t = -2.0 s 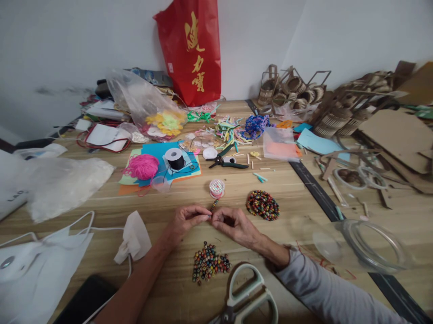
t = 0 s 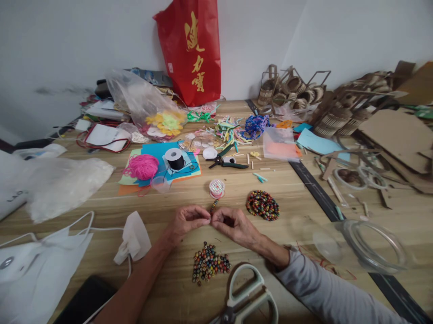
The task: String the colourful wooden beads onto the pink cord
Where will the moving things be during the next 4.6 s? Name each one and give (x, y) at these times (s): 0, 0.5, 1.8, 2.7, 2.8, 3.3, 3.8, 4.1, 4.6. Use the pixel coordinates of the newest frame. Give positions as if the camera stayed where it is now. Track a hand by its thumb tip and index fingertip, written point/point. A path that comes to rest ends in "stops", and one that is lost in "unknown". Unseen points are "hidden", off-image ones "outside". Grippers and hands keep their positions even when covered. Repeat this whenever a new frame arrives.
cord strung with wooden beads: (214, 205) (215, 205) (214, 205) (213, 207) (212, 208) (215, 220) (211, 213) stops
left hand: (211, 222)/(209, 219) (212, 224)/(209, 222) (210, 222)/(206, 223) (208, 220)/(206, 222) (210, 220)/(207, 222) (210, 216)/(212, 218) (214, 220)/(214, 226) (217, 226)/(216, 234) (216, 228)/(215, 236)
right hand: (212, 224)/(213, 227) (212, 224)/(214, 227) (212, 224)/(213, 226) (212, 228)/(212, 223) (212, 226)/(213, 225) (225, 212)/(228, 216) (218, 229)/(222, 231) (217, 232)/(220, 235) (216, 234)/(218, 233)

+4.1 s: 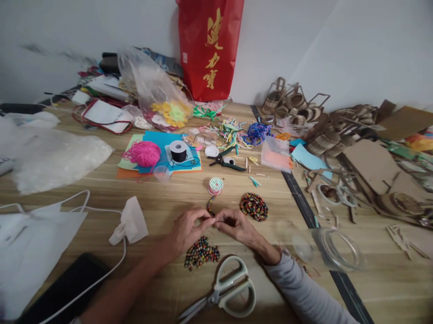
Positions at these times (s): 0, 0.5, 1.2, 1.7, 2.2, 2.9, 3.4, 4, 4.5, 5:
pile of loose colourful wooden beads: (201, 253) (201, 253) (201, 253) (209, 251) hidden hidden (204, 234) stops
left hand: (214, 219)/(211, 226) (212, 221)/(210, 228) (217, 236)/(214, 238) (219, 264)/(225, 255) (218, 254)/(220, 255) (216, 237)/(217, 239) (197, 207)/(202, 200) (206, 208)/(210, 199) (212, 214)/(214, 215) (212, 214)/(212, 218)
right hand: (214, 225)/(215, 228) (212, 226)/(213, 226) (218, 216)/(220, 219) (219, 214)/(220, 217) (218, 214)/(220, 218) (218, 213)/(220, 218) (219, 211)/(220, 215) (217, 212)/(217, 216) (215, 215)/(215, 217) (214, 217)/(213, 219)

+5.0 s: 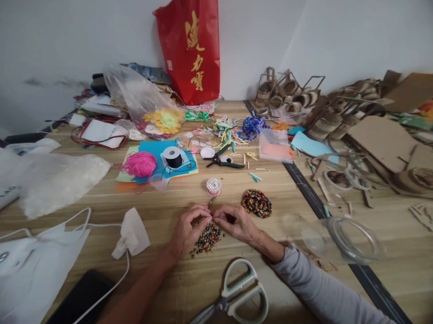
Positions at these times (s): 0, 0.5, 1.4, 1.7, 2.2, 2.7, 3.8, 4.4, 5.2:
right hand: (214, 220)/(214, 222) (218, 212)/(218, 215) (215, 215)/(216, 218) (214, 216)/(216, 220) (214, 218)/(215, 221) (214, 218)/(216, 222) (214, 219)/(215, 223) (213, 221)/(214, 225) (213, 223)/(212, 215)

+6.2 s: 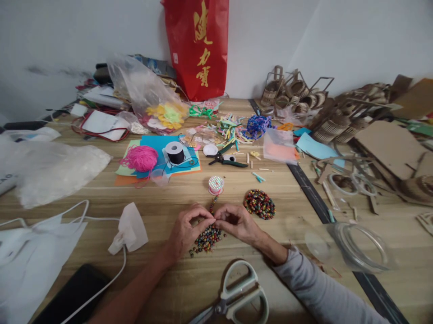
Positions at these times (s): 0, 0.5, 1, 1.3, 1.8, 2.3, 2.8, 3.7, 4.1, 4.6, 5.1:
right hand: (214, 223)/(215, 223) (220, 214)/(221, 216) (224, 207)/(225, 211) (221, 211)/(223, 215) (217, 215)/(218, 219) (216, 217)/(218, 221) (216, 218)/(216, 221) (214, 223)/(215, 224) (213, 226)/(215, 223) (214, 223)/(215, 224) (223, 209)/(224, 214)

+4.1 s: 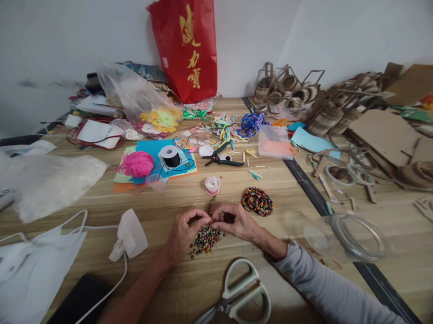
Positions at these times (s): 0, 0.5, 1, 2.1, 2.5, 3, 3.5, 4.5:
right hand: (210, 227)/(213, 224) (212, 224)/(213, 225) (219, 209)/(221, 214) (215, 217)/(216, 220) stops

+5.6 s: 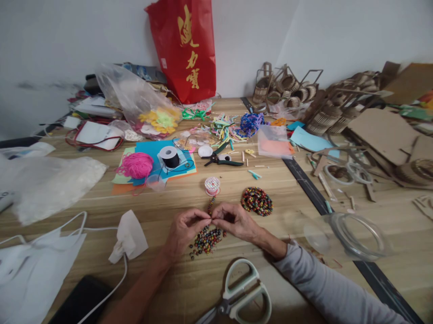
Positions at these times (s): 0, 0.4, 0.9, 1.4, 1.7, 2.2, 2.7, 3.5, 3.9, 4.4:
left hand: (210, 222)/(210, 221) (211, 222)/(210, 222) (210, 220)/(209, 224) (209, 220)/(209, 224) (209, 219)/(209, 224) (213, 222)/(213, 225) (219, 228)/(222, 228) (224, 239)/(227, 241) (221, 234)/(221, 240) (218, 229)/(219, 235)
right hand: (211, 223)/(213, 223) (210, 227)/(213, 223) (211, 226)/(214, 224) (213, 220)/(215, 220) (213, 227)/(213, 222) (218, 216)/(219, 219) (221, 210)/(222, 213) stops

